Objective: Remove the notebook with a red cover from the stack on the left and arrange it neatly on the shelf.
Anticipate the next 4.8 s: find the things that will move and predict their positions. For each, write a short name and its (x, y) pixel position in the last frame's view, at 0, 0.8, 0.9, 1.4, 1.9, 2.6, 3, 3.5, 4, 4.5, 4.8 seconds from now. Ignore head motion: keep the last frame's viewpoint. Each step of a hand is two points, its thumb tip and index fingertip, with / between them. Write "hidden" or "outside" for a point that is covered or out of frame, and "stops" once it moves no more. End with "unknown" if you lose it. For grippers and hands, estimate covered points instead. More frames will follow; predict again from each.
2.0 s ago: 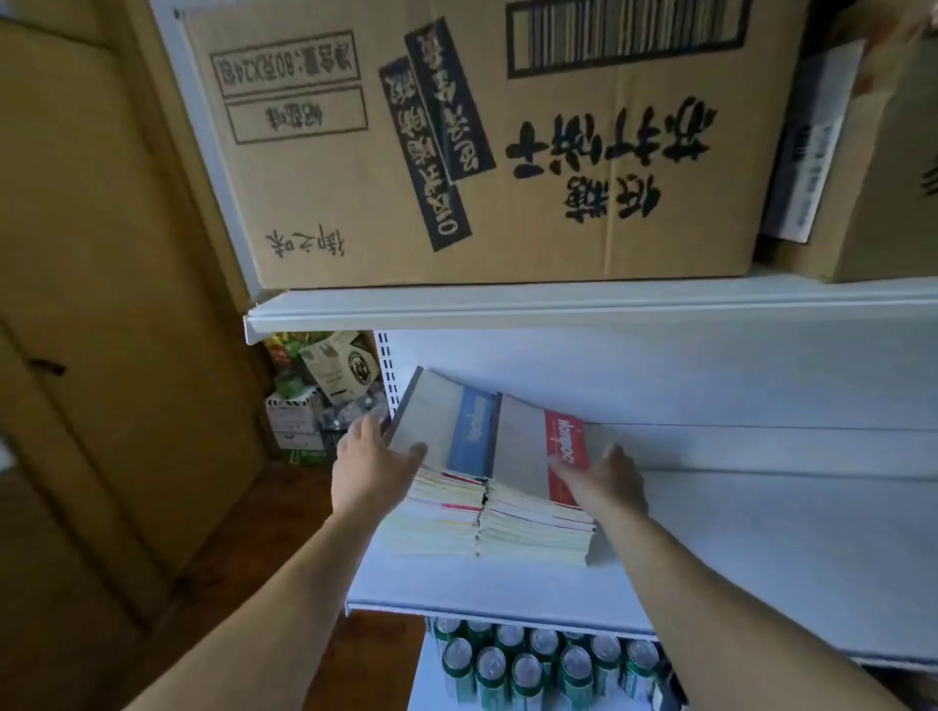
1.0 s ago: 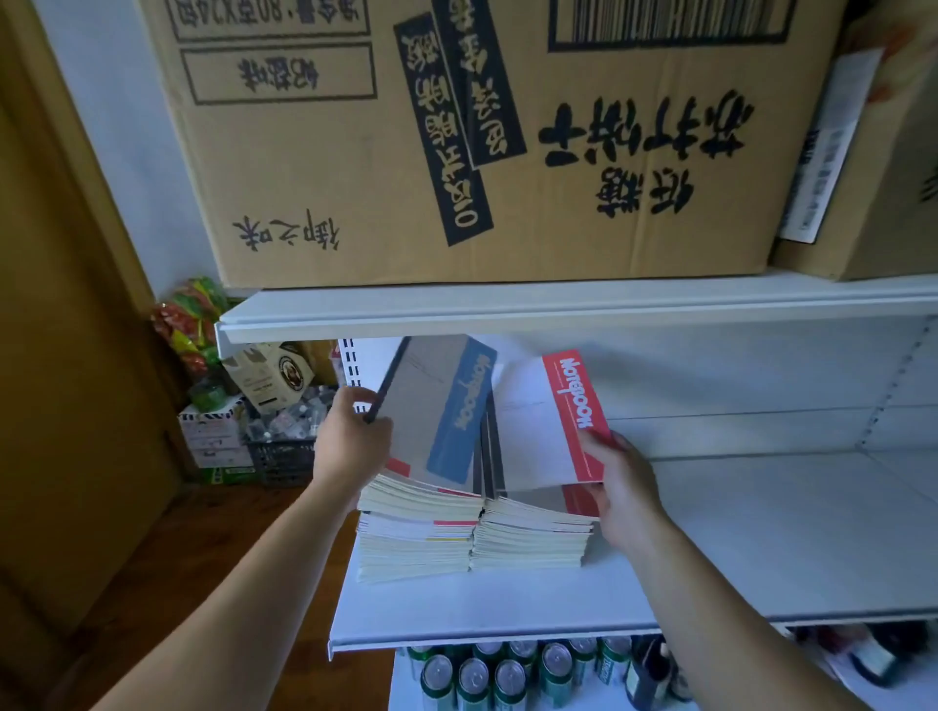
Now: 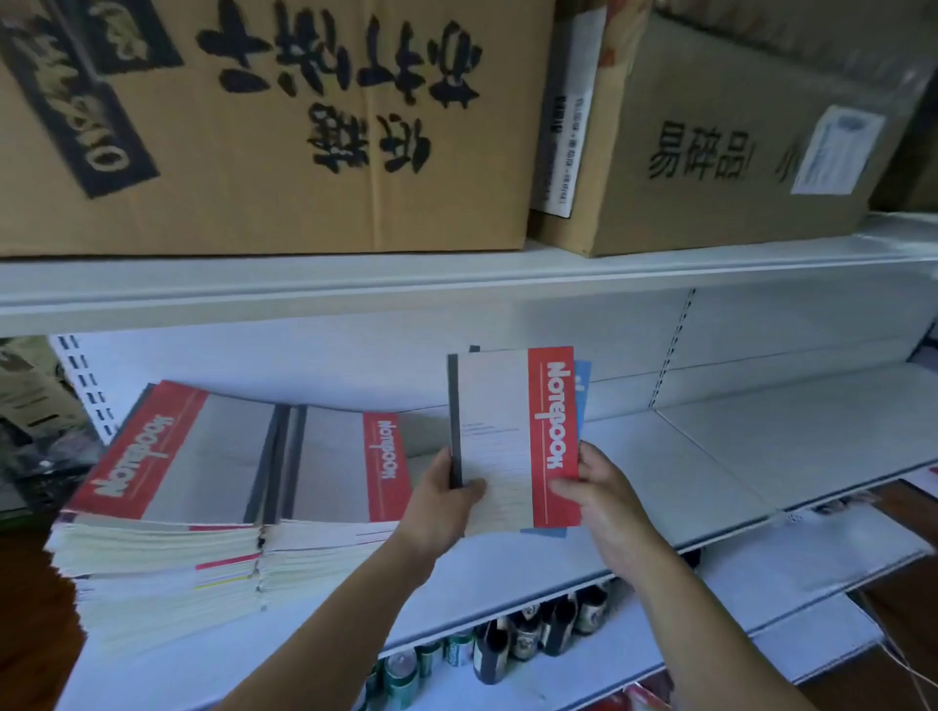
blue-banded notebook: (580, 403) (599, 457) (600, 463) (609, 487) hidden hidden hidden hidden hidden hidden hidden
red-banded notebook: (513, 438) (542, 443) (549, 462) (557, 468) (554, 467) (548, 477) stops
red-banded notebook: (183, 456) (183, 456) (183, 456) (183, 456) (183, 456) (183, 456) (213, 446) (213, 452) (227, 437) (254, 414) (315, 403)
red-banded notebook: (346, 465) (346, 465) (346, 465) (346, 465) (346, 465) (346, 465) (352, 466) (370, 457) (393, 409) (341, 400) (385, 406)
left hand: (478, 478)/(481, 444) (526, 484)/(515, 450) (527, 488)/(518, 458) (561, 516)/(521, 473) (553, 509)/(523, 478) (517, 465)/(500, 458) (253, 466)/(205, 420) (155, 472)/(113, 452) (133, 423)/(147, 389) (182, 400)/(180, 384) (312, 428)/(315, 396)
right hand: (551, 488)/(543, 453) (586, 470)/(578, 445) (587, 472)/(574, 450) (586, 492)/(579, 463) (594, 502)/(582, 465) (534, 438)/(524, 430) (348, 461)/(397, 434) (383, 465)/(396, 454) (409, 422)/(411, 419) (363, 410)/(353, 405) (405, 421)/(407, 401)

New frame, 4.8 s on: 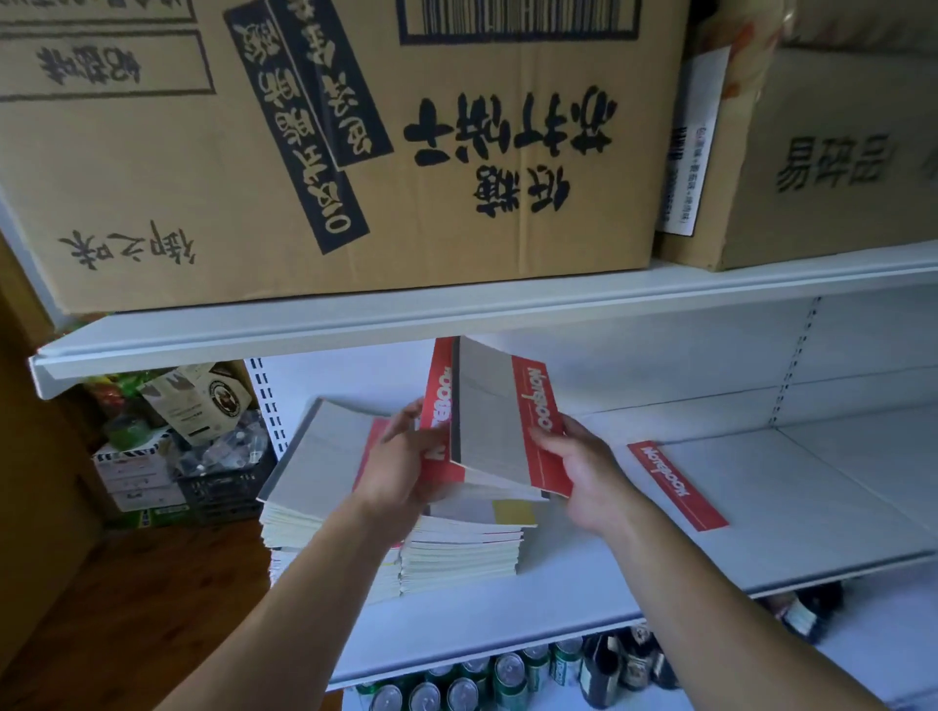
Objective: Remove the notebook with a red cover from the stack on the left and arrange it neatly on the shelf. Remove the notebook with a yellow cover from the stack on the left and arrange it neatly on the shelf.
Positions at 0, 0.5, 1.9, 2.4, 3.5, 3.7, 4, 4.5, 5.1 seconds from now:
red-banded notebook: (440, 413) (563, 405) (617, 571) hidden hidden hidden hidden hidden hidden
red-banded notebook: (509, 415) (648, 401) (661, 483) (666, 481) (657, 486) stops
red-banded notebook: (325, 459) (325, 459) (325, 459) (325, 459) (331, 460) (333, 464) (336, 464) (333, 459) (441, 410)
yellow-banded notebook: (484, 510) (484, 510) (484, 510) (484, 510) (484, 510) (472, 473) (481, 473) (497, 452) (518, 414)
left hand: (451, 432)/(451, 405) (600, 394)/(604, 401) (667, 541)/(637, 488) (691, 522)/(617, 481) (441, 453)/(407, 429) (369, 470)/(290, 435) (343, 467)/(280, 436) (288, 434)/(290, 408) (465, 416)/(469, 410)
right hand: (527, 429)/(526, 411) (671, 414)/(671, 392) (723, 527)/(696, 489) (719, 517)/(698, 483) (500, 457)/(534, 440) (479, 480)/(494, 498) (492, 475)/(499, 484) (510, 453)/(515, 462) (540, 420)/(539, 405)

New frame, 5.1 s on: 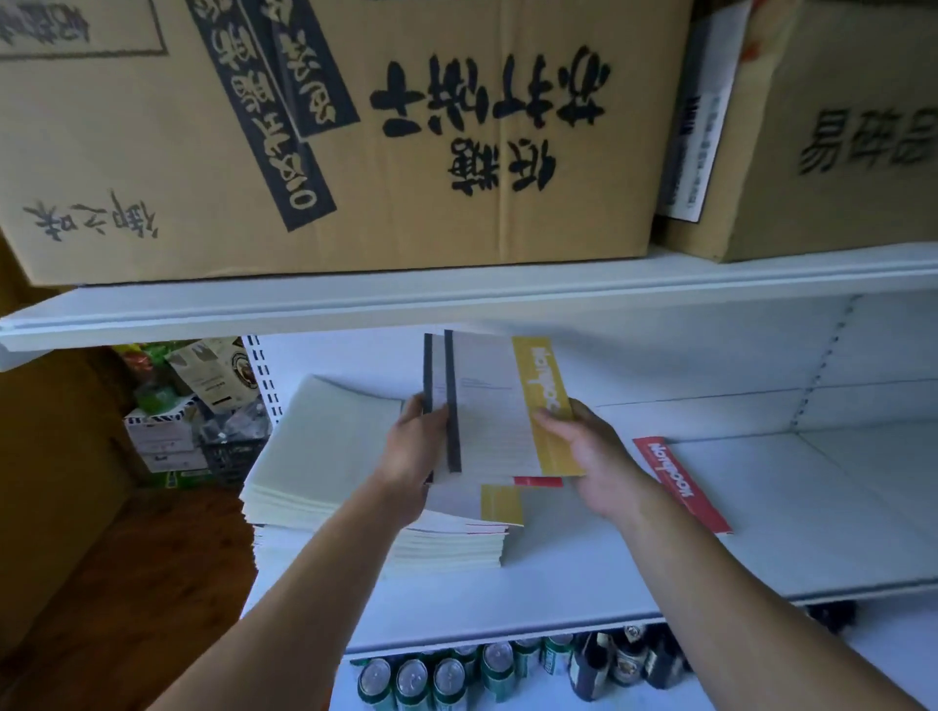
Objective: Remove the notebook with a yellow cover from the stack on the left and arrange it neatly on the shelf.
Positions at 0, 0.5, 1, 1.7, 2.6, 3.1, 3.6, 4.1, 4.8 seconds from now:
red-banded notebook: (435, 396) (813, 538) (899, 535) hidden hidden hidden hidden hidden hidden
yellow-banded notebook: (510, 405) (744, 460) (819, 489) (796, 478) (781, 476) stops
yellow-banded notebook bundle: (476, 501) (476, 501) (476, 501) (476, 501) (476, 501) (461, 465) (483, 456) (497, 468) (553, 436)
left hand: (450, 405)/(456, 399) (710, 456)/(709, 438) (797, 491)/(792, 482) (817, 520)/(769, 476) (644, 454)/(617, 441) (368, 454)/(314, 414) (396, 462)/(382, 422) (466, 521)/(450, 464) (510, 445)/(498, 436)
right hand: (530, 413)/(531, 397) (784, 467)/(787, 443) (862, 484)/(840, 466) (873, 520)/(843, 487) (656, 446)/(642, 431) (465, 473)/(495, 470) (491, 468)/(516, 444) (509, 483)/(515, 481) (570, 458)/(568, 442)

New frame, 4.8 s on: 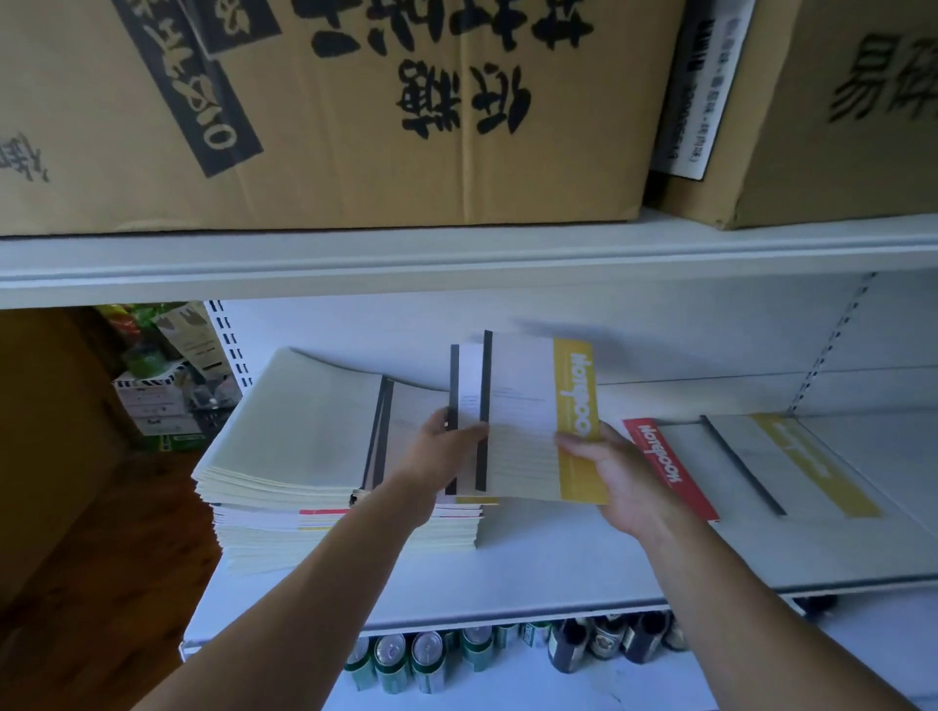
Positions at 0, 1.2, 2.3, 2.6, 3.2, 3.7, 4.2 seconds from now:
yellow-banded notebook bundle: (535, 418) (917, 464) (923, 458) (919, 457) stops
yellow-banded notebook bundle: (415, 425) (415, 425) (415, 425) (415, 425) (415, 425) (415, 425) (422, 443)
left hand: (486, 428)/(475, 416) (920, 477)/(936, 471) outside/(917, 443) outside/(923, 439) outside/(897, 436) (670, 460)/(633, 443) (483, 512)/(437, 456)
right hand: (550, 442)/(550, 424) outside outside outside outside/(916, 417) (699, 435)/(674, 426) (487, 455)/(488, 474)

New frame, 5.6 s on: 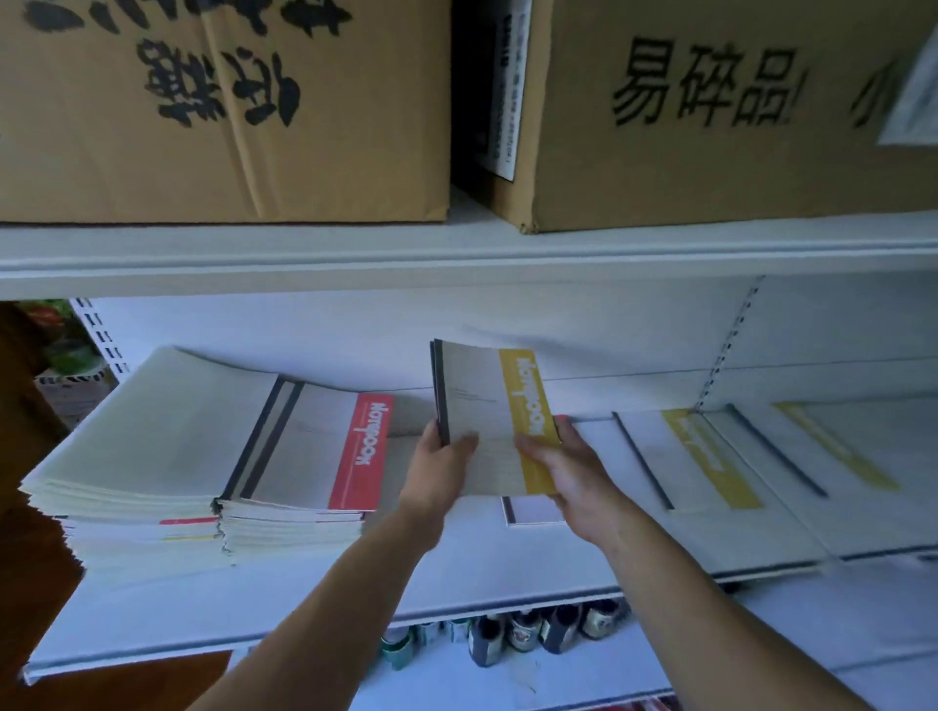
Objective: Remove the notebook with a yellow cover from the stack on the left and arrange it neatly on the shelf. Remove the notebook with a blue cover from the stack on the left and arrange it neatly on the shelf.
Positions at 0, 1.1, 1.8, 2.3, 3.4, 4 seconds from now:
yellow-banded notebook bundle: (494, 419) (901, 457) (866, 451) (874, 449) hidden hidden
left hand: (473, 437)/(469, 415) outside outside/(926, 444) outside/(923, 439) (682, 569)/(629, 546) (391, 501)/(362, 468)
right hand: (515, 436)/(519, 418) outside outside outside (684, 497)/(656, 470) (406, 453)/(399, 456)

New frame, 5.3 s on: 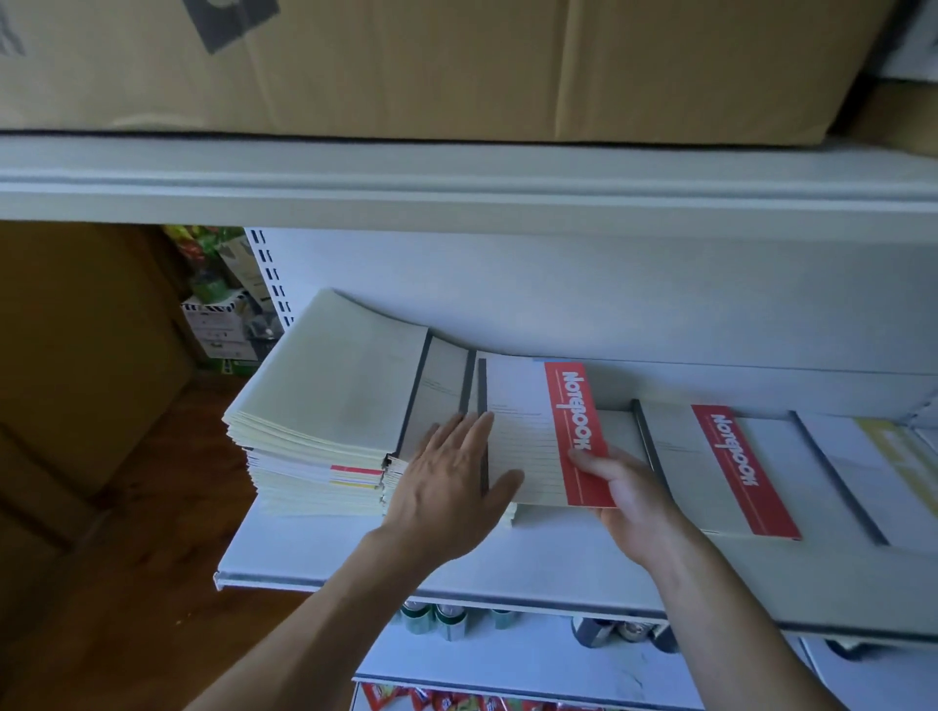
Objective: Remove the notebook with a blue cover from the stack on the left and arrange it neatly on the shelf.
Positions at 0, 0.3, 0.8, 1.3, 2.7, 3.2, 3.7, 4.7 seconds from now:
red-banded notebook bundle: (539, 431) (579, 414) (834, 500) outside outside outside outside hidden
left hand: (520, 460)/(488, 397) (519, 399)/(487, 378) (783, 488)/(789, 467) outside outside outside outside outside
right hand: (566, 454)/(558, 438) (610, 447)/(597, 425) (886, 550)/(895, 520) outside outside outside outside outside

